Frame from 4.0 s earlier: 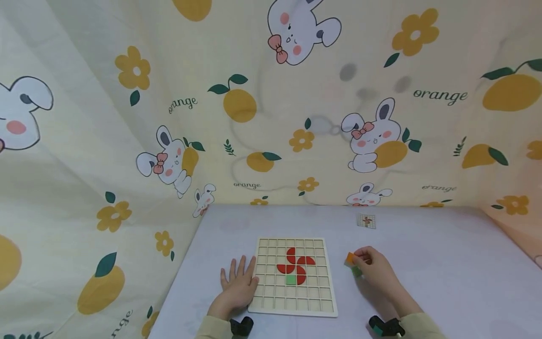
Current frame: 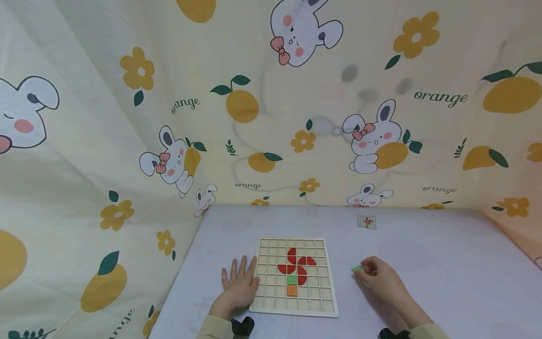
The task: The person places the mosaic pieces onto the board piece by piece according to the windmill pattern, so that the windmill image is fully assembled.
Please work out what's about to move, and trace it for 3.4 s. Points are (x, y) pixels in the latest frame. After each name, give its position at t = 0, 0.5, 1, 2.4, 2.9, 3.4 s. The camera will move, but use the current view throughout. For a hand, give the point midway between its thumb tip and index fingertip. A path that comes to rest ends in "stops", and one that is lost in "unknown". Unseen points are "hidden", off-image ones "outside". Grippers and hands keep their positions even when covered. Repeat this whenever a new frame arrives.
green square tile: (357, 269) (357, 270) (357, 272) (334, 273) (301, 290) (291, 301)
right hand: (363, 269) (361, 271) (362, 273) (341, 272) (306, 289) (298, 299)

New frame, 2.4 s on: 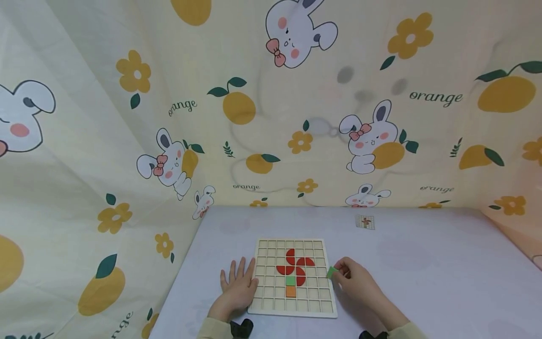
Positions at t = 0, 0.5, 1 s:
green square tile: (332, 273) (299, 291) (290, 302)
right hand: (339, 272) (304, 290) (296, 299)

